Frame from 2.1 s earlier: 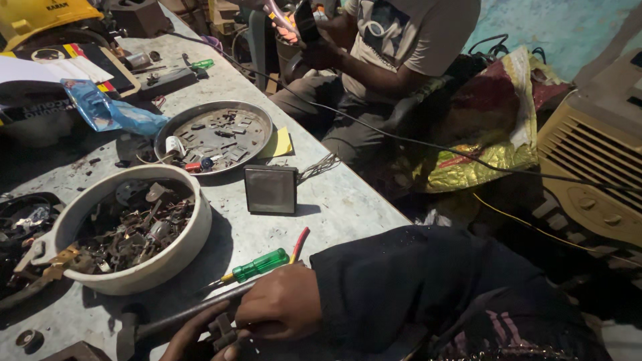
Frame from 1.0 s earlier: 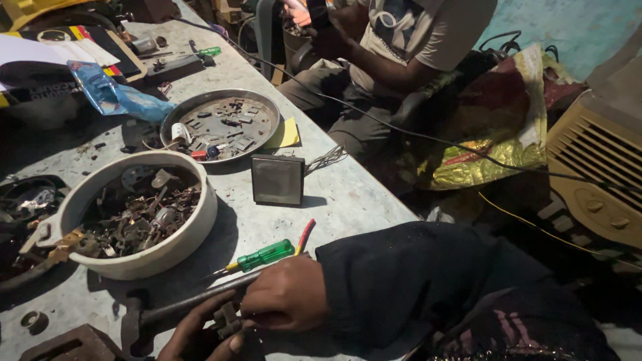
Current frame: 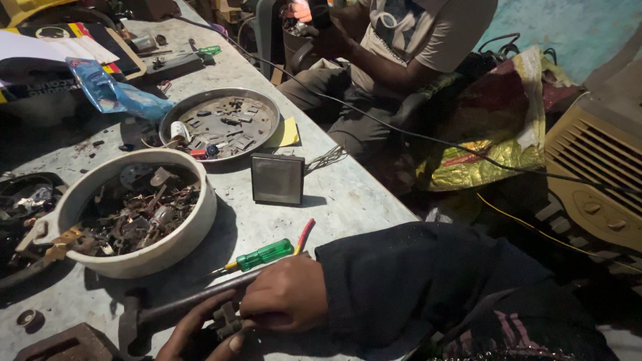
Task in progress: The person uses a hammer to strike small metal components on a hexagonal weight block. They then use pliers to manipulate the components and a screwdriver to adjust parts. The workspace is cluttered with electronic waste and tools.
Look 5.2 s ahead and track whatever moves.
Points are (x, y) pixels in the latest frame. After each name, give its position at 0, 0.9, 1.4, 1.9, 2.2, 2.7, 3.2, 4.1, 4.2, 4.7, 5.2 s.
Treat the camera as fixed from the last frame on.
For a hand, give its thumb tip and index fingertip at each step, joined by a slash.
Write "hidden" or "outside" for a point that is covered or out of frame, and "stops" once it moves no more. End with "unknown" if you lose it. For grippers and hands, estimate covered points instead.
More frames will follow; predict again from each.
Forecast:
claw hammer: (189, 302) (189, 302) (189, 302) (189, 302) (189, 302) (189, 302) (189, 302) (189, 302) (189, 302) (209, 290) (210, 291)
left hand: (238, 334)/(228, 296) (238, 333)/(229, 295) (238, 334)/(228, 294) (240, 338)/(228, 291) (241, 339)/(229, 292) (243, 338)/(232, 292) (239, 338)/(226, 291) (239, 336)/(215, 283) (231, 336)/(208, 283) (229, 333)/(212, 278) (231, 337)/(215, 281)
right hand: (262, 329)/(249, 316) (259, 330)/(252, 315) (262, 327)/(248, 315) (265, 327)/(249, 315) (268, 323)/(247, 314) (273, 322)/(248, 314) (256, 324)/(250, 316) (261, 314)/(250, 301) (264, 306)/(249, 291) (266, 295)/(250, 271) (263, 297)/(244, 271)

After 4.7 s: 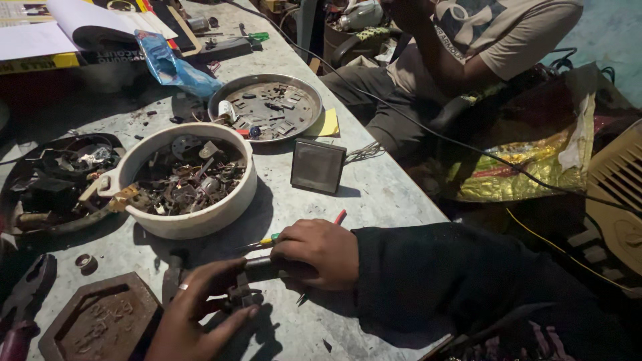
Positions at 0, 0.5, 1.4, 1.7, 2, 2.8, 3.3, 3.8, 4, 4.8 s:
claw hammer: (253, 269) (255, 269) (243, 274) (243, 273) (243, 273) (247, 271) (247, 272) (246, 268) (235, 262) (245, 251)
grey terminal block: (241, 293) (240, 295) (177, 286) (181, 291) (188, 289) (197, 291) (203, 293) (205, 293) (209, 271) (147, 248)
left hand: (251, 312)/(239, 258) (251, 317)/(241, 261) (200, 290)/(183, 243) (194, 302)/(197, 251) (197, 301)/(202, 253) (214, 295)/(217, 261) (218, 299)/(216, 268) (229, 297)/(221, 259) (233, 282)/(213, 230) (164, 250)/(152, 227)
right hand: (289, 282)/(277, 257) (287, 283)/(272, 255) (280, 282)/(264, 254) (279, 281)/(264, 253) (281, 282)/(264, 255) (281, 282)/(265, 256) (280, 283)/(264, 256) (284, 274)/(267, 249) (295, 260)/(270, 235) (319, 244)/(298, 220)

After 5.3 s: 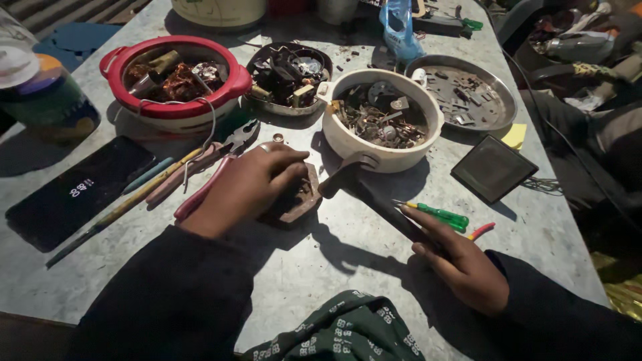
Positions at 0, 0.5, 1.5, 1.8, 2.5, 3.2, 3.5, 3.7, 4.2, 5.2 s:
claw hammer: (383, 207) (392, 197) (392, 188) (395, 190) (401, 170) (394, 175) (370, 198) (406, 181) (384, 207) (401, 227)
grey terminal block: (299, 176) (304, 177) (305, 176) (305, 178) (307, 180) (302, 179) (297, 174) (291, 154) (330, 213) hidden
left hand: (303, 173)/(306, 155) (301, 186)/(302, 160) (303, 192)/(298, 165) (308, 193)/(301, 169) (306, 194)/(304, 170) (303, 190)/(298, 167) (296, 188)/(292, 164) (291, 173)/(286, 147) (317, 225)/(322, 189) (397, 280)/(407, 258)
right hand: (419, 250)/(408, 209) (436, 246)/(421, 202) (430, 242)/(418, 198) (436, 243)/(417, 196) (437, 230)/(424, 184) (440, 243)/(424, 194) (414, 250)/(398, 201) (444, 238)/(429, 192) (429, 240)/(408, 202) (420, 281)/(411, 273)

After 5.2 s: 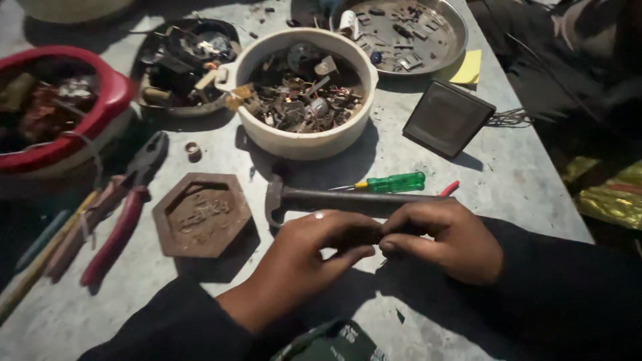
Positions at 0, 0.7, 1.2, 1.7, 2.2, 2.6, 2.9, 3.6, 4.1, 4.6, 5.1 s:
claw hammer: (346, 202) (346, 202) (346, 202) (346, 202) (339, 193) (340, 181) (336, 132) (323, 145) (340, 127) (304, 180) (330, 149)
small brass pin: hidden (390, 255) (379, 273) (391, 263) (257, 183) (265, 173) (270, 164) (267, 167) (263, 172) (254, 176) (255, 177)
left hand: (363, 255)/(370, 228) (375, 266)/(372, 252) (350, 281)/(360, 265) (372, 274)/(381, 268) (237, 194)/(243, 179) (251, 179)/(243, 170) (255, 171)/(250, 163) (252, 174)/(247, 162) (248, 178)/(243, 167) (245, 178)/(237, 168) (240, 178)/(233, 164)
right hand: (394, 244)/(383, 237) (407, 275)/(395, 244) (396, 272)/(389, 262) (415, 270)/(391, 249) (391, 214)/(368, 179) (377, 193)/(361, 165) (383, 180)/(355, 135) (374, 180)/(331, 137) (370, 180)/(345, 151) (360, 204)/(317, 162) (375, 193)/(332, 146)

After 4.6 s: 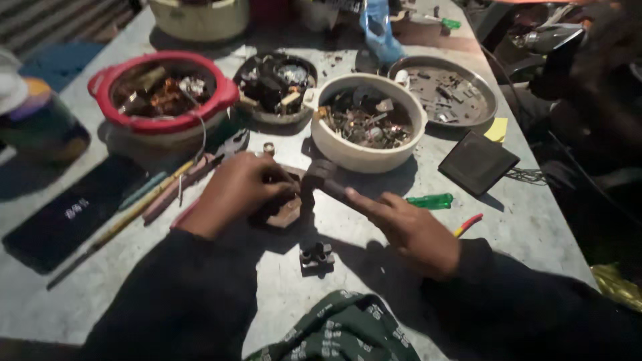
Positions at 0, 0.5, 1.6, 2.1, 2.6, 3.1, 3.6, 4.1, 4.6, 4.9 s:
claw hammer: (346, 195) (370, 175) (384, 215) (384, 215) (384, 215) (384, 215) (384, 215) (384, 215) (384, 215) (363, 206)
small brass pin: (297, 188) (299, 188) (370, 257) (362, 261) (365, 256) (370, 255) (367, 254) (365, 261) (329, 213) (295, 195)
left hand: (290, 187)/(284, 178) (287, 186)/(282, 174) (362, 259)/(359, 249) (356, 259)/(356, 244) (361, 265)/(356, 248) (363, 261)/(360, 251) (350, 264)/(358, 248) (357, 259)/(354, 259) (321, 226)/(330, 209) (286, 198)/(298, 183)
right hand: (386, 227)/(357, 184) (399, 222)/(371, 174) (375, 270)/(378, 255) (371, 266)/(374, 251) (377, 258)/(375, 249) (381, 263)/(376, 249) (377, 264)/(379, 243) (379, 267)/(376, 252) (381, 246)/(371, 219) (387, 227)/(366, 196)

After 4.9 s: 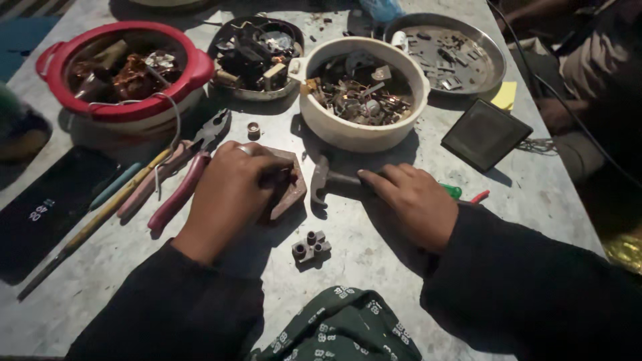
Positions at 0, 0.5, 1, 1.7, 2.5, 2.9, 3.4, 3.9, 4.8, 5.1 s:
claw hammer: (359, 185) (362, 164) (343, 136) (339, 163) (366, 191) (375, 203) stops
small brass pin: (287, 174) (277, 174) (277, 174) (277, 174) (290, 186) (296, 192) hidden hidden (365, 238) (364, 243)
left hand: (276, 180)/(288, 162) (265, 133)/(268, 120) (247, 115)/(274, 125) (264, 136)/(268, 131) (268, 179)/(255, 164) (285, 204)/(290, 192) (335, 229)/(350, 225) (351, 247)/(359, 236) (354, 242)/(345, 232) (344, 243)/(355, 232)
right hand: (386, 205)/(363, 172) (383, 195)/(367, 148) (361, 184)/(327, 135) (360, 190)/(334, 144) (365, 219)/(344, 185) (368, 250)/(354, 216) (364, 243)/(358, 241) (380, 260)/(369, 246) (375, 247)/(380, 238) (378, 252)/(377, 245)

